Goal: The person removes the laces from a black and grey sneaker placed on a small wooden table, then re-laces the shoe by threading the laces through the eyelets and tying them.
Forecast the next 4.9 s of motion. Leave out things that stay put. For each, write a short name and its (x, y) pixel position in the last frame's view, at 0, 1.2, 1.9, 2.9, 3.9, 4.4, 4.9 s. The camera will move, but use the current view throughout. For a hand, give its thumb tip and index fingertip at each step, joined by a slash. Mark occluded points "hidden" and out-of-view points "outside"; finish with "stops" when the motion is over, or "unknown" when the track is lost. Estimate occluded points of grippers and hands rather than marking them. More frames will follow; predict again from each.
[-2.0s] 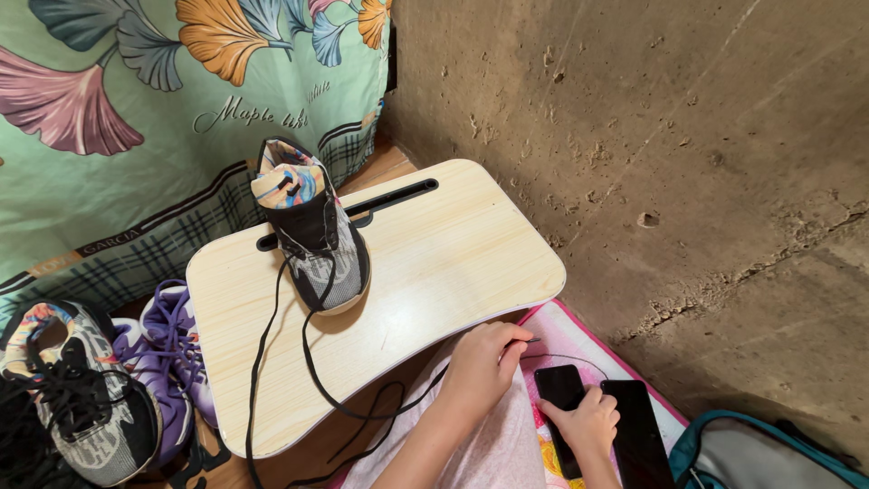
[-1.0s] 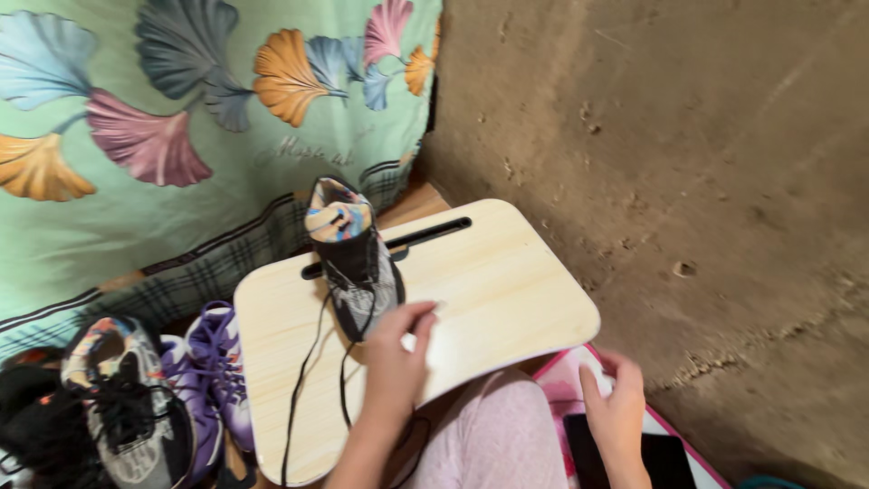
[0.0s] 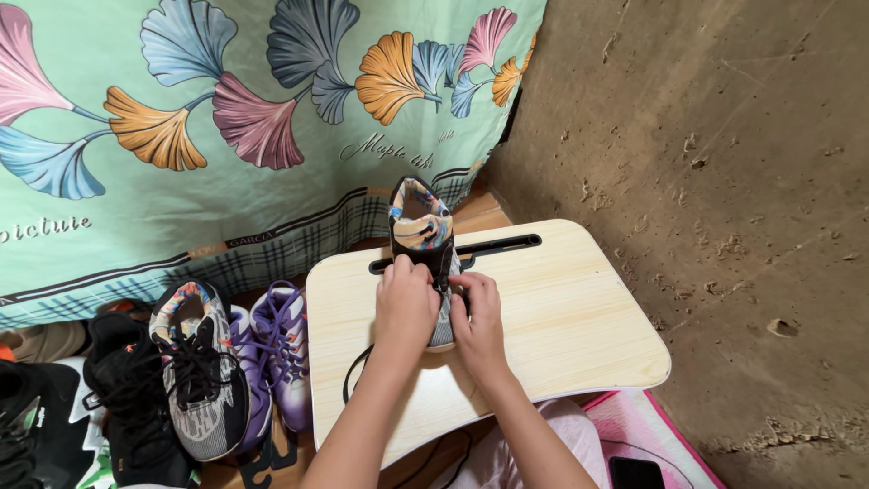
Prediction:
black shoelace: (440, 287) (450, 292) (488, 286) (482, 283) (480, 283) (489, 286) (477, 289)
left hand: (431, 288)/(429, 282) (441, 292)/(441, 286) (431, 296)/(426, 283) (399, 313)/(399, 313) (403, 313)/(402, 314) (402, 313)/(404, 318) (420, 291)/(416, 278)
right hand: (456, 297)/(454, 280) (469, 291)/(470, 289) (578, 293)/(580, 293) (561, 290)/(562, 294) (538, 281)/(542, 282) (508, 293)/(511, 273) (461, 289)/(471, 286)

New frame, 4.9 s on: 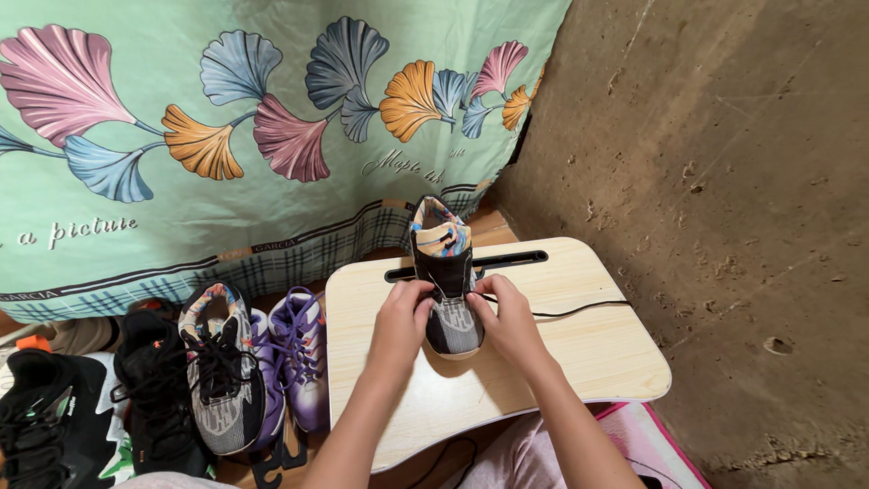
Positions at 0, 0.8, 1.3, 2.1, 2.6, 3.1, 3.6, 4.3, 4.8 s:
black shoelace: (486, 297) (471, 290) (458, 299) (496, 285) (510, 282) (523, 268) (501, 265) (455, 274) (361, 306)
left hand: (433, 298)/(430, 285) (434, 301)/(432, 297) (432, 292)/(432, 310) (447, 287)/(439, 298) (516, 344)/(494, 315) (485, 336)/(464, 303) (492, 263)/(480, 271) (446, 251)/(441, 263) (350, 306)/(370, 318)
right hand: (471, 297)/(480, 295) (474, 291)/(483, 287) (474, 290)/(479, 303) (552, 276)/(547, 294) (566, 262)/(557, 276) (612, 246)/(598, 261) (520, 265)/(509, 278) (459, 291)/(443, 263) (390, 321)/(370, 296)

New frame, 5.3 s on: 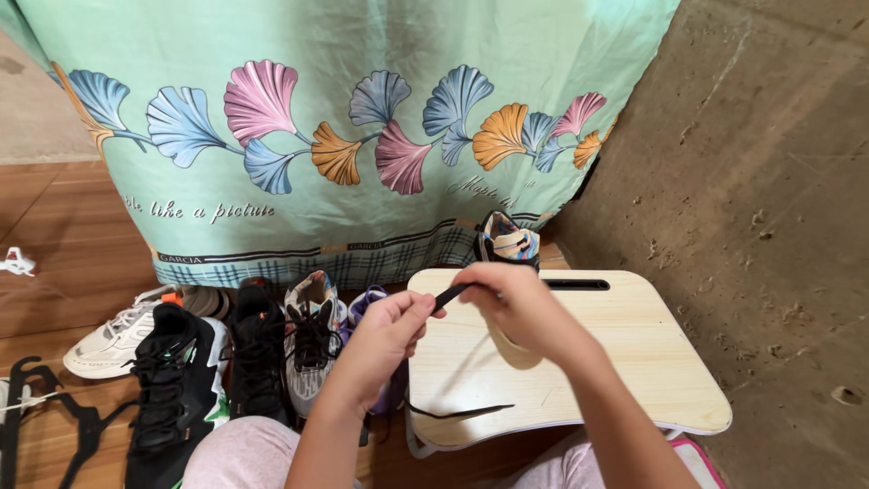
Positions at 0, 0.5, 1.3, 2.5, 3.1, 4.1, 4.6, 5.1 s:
black shoelace: (448, 295) (461, 308) (452, 329) (391, 391) (372, 386) (463, 367) (514, 353) (572, 381)
left hand: (430, 300)/(442, 319) (381, 329)/(393, 347) (313, 366)/(322, 357) (317, 367)/(326, 353) (362, 352)/(370, 342) (447, 329)/(448, 321) (415, 329)/(415, 317) (458, 349)/(455, 334)
right hand: (462, 299)/(458, 288) (565, 267)/(561, 256) (558, 306)/(554, 295) (428, 374)/(422, 361) (379, 417)/(386, 430) (474, 402)/(470, 411) (692, 380)/(671, 392) outside/(847, 358)

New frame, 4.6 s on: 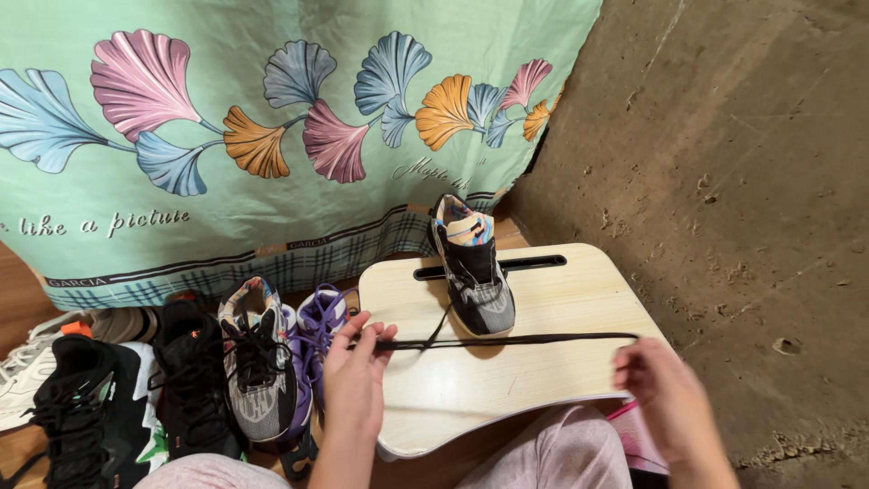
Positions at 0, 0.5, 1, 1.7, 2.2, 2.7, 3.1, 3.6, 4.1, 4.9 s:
black shoelace: (475, 341) (536, 361) (553, 341) (602, 297) (638, 305) (613, 338) (580, 354) (581, 350) (563, 346) (627, 183)
left hand: (369, 329)/(368, 315) (416, 345)/(413, 328) (486, 361)/(491, 344) (456, 336)/(444, 313) (602, 282)/(599, 251) (658, 266)/(655, 262) (629, 260)/(635, 269) (625, 268)/(635, 283) (611, 249)/(617, 269) (516, 175)/(507, 207)
right hand: (649, 345)/(630, 359) (802, 297)/(784, 307) (676, 266)/(661, 272) outside (731, 257)/(751, 273) (676, 264)/(665, 248) (658, 255)/(638, 242) (659, 244)/(638, 220) (668, 213)/(639, 223) outside

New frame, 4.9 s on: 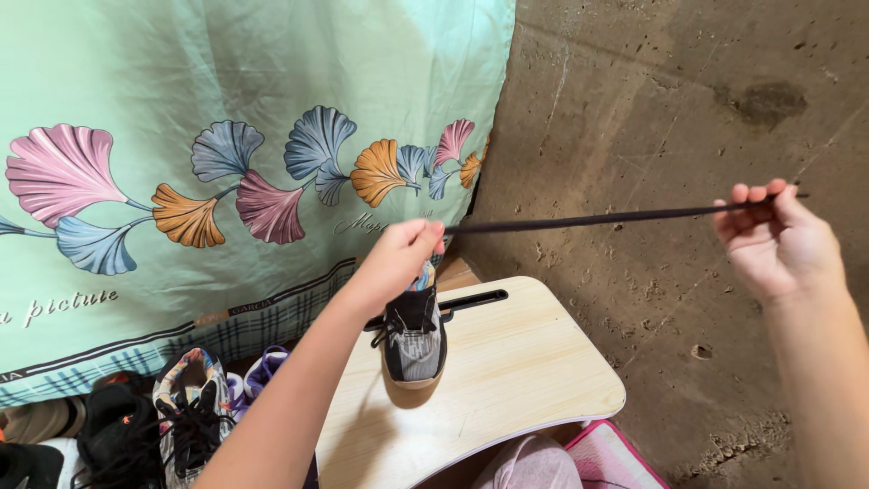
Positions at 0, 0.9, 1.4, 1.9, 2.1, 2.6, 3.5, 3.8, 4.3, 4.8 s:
black and grey sneaker: (411, 321) (433, 331) (440, 332) (444, 329) (448, 334) (480, 328) (535, 333) stops
black shoelace: (543, 223) (525, 260) (517, 283) (508, 286) (514, 298) (538, 336) (604, 323) (568, 310) (482, 374) (498, 331)
left hand: (440, 225)/(437, 254) (542, 202)/(533, 236) (522, 208)/(519, 238) (543, 215)/(531, 243) (562, 242)/(536, 257) (727, 344)/(688, 343) (564, 255)/(551, 261) (478, 257)/(475, 270) (458, 303)/(457, 320) (434, 320)/(438, 334)
right hand: (793, 187)/(777, 190) (442, 323)/(445, 311) (484, 317)/(474, 328) (436, 360)/(458, 336) (437, 381)/(470, 345) (496, 389)/(506, 375) (754, 367)/(733, 367) (690, 303)/(670, 300) (545, 375)/(551, 346) (604, 364)/(591, 359)

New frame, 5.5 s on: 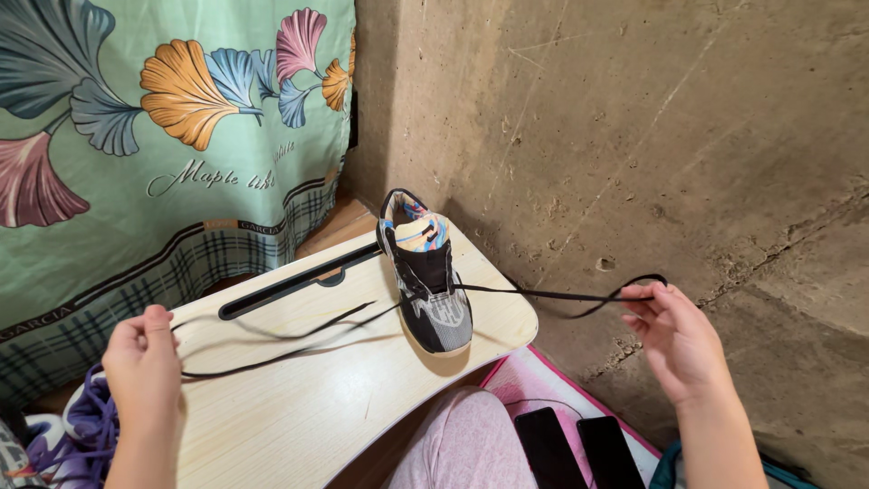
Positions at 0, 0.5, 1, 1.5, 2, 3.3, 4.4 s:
black shoelace: (455, 287) (454, 285) (463, 287) (463, 346) (429, 338) (464, 287) (412, 291)
left hand: (163, 303)/(171, 315) (498, 353)/(495, 322) (538, 342)/(536, 341) (425, 368)/(416, 374) (329, 366)/(326, 374) (433, 284)/(439, 269) (407, 305)/(405, 290)
right hand: (660, 288)/(646, 292) (566, 315)/(540, 318) (558, 314)/(527, 312) (581, 289)/(564, 296) (624, 287)/(607, 290) (470, 258)/(469, 248) (423, 292)/(423, 286)

